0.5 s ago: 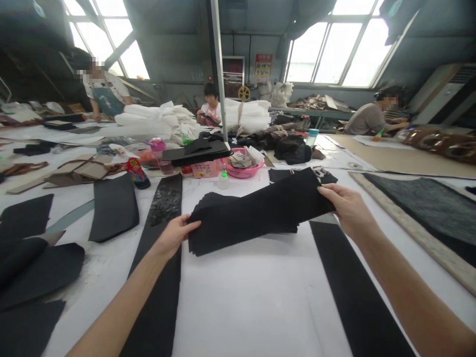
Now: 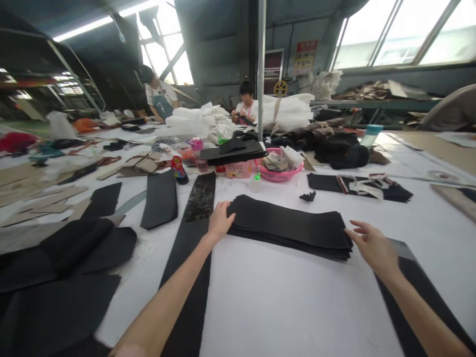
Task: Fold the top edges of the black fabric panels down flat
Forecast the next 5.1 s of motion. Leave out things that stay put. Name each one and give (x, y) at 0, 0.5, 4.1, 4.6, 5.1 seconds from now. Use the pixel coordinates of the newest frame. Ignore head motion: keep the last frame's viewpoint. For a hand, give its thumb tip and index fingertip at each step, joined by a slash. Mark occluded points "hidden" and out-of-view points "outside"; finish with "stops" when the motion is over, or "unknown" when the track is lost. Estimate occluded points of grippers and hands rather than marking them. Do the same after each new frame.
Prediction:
black panel with glossy glued end: (187, 263) (187, 263) hidden (293, 356) (293, 356)
black panel with gray end strip: (424, 307) (424, 307) (424, 307) (424, 307) outside
left hand: (233, 216)/(232, 207) outside unknown

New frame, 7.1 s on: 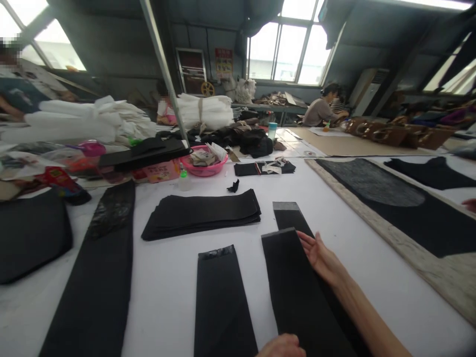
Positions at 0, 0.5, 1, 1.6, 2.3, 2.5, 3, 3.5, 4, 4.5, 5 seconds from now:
black panel with gray end strip: (296, 297) (284, 289) (218, 310) (222, 295) (218, 289) stops
right hand: (310, 232)/(297, 234) (283, 248)/(279, 244) (232, 269)/(224, 268) (236, 254)/(240, 264) stops

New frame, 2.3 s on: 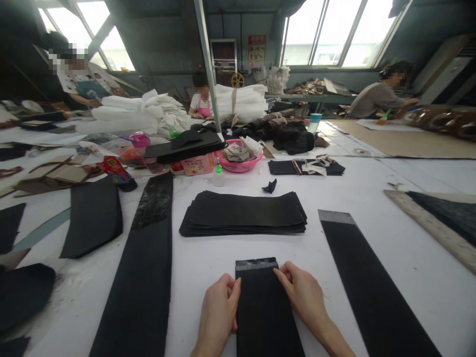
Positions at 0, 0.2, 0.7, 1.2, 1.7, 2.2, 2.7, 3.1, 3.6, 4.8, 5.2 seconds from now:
black panel with gray end strip: (264, 313) (265, 313) (264, 311) (265, 311) (265, 312) (265, 314) (265, 311) (265, 312) (265, 314) (268, 325) (267, 322)
left hand: (240, 277)/(238, 296) (239, 276)/(237, 295) (238, 276)/(237, 295) (238, 277)/(235, 296) (238, 276)/(237, 295) (238, 277)/(237, 295) (238, 278)/(237, 296) (239, 278)/(236, 297) (238, 277)/(237, 294) (238, 282)/(245, 281) (239, 272)/(245, 260)
right hand: (278, 268)/(283, 282) (277, 268)/(284, 281) (278, 268)/(283, 281) (278, 270)/(282, 280) (278, 269)/(283, 280) (278, 268)/(283, 280) (278, 270)/(283, 281) (278, 270)/(283, 280) (278, 268)/(283, 280) (271, 261)/(270, 257) (258, 266)/(256, 259)

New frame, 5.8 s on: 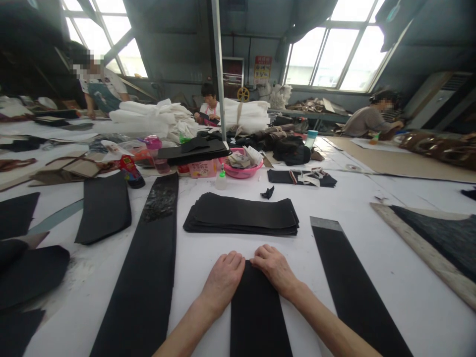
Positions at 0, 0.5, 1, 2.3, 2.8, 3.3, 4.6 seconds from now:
black panel with glossy glued end: (249, 262) (250, 264) (250, 262) (251, 262) (247, 262) (253, 261) (251, 275)
black panel with gray end strip: (257, 311) (257, 311) (257, 307) (257, 309) (258, 312) (258, 311) (258, 332)
left hand: (239, 269)/(245, 261) (241, 269)/(248, 261) (239, 269)/(249, 261) (231, 269)/(235, 264) (229, 270)/(239, 260) (229, 271)/(234, 269) (251, 276)/(251, 278)
right hand: (253, 264)/(253, 266) (255, 265)/(251, 263) (255, 266)/(252, 265) (274, 264)/(268, 267) (261, 269)/(256, 260) (278, 268)/(274, 262) (260, 274)/(255, 278)

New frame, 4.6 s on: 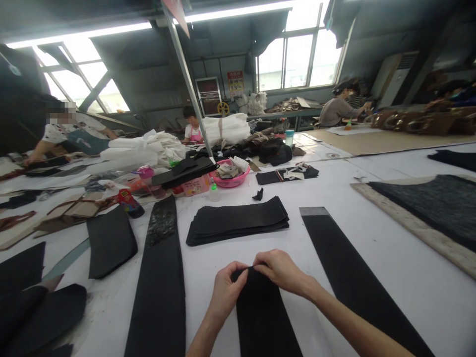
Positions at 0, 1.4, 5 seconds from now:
black panel with gray end strip: (262, 314) (261, 315) (245, 217)
left hand: (249, 269)/(250, 272) (243, 278)/(244, 278) (165, 338)/(164, 313)
right hand: (257, 266)/(254, 271) (276, 269)/(274, 276) (303, 255)/(305, 252)

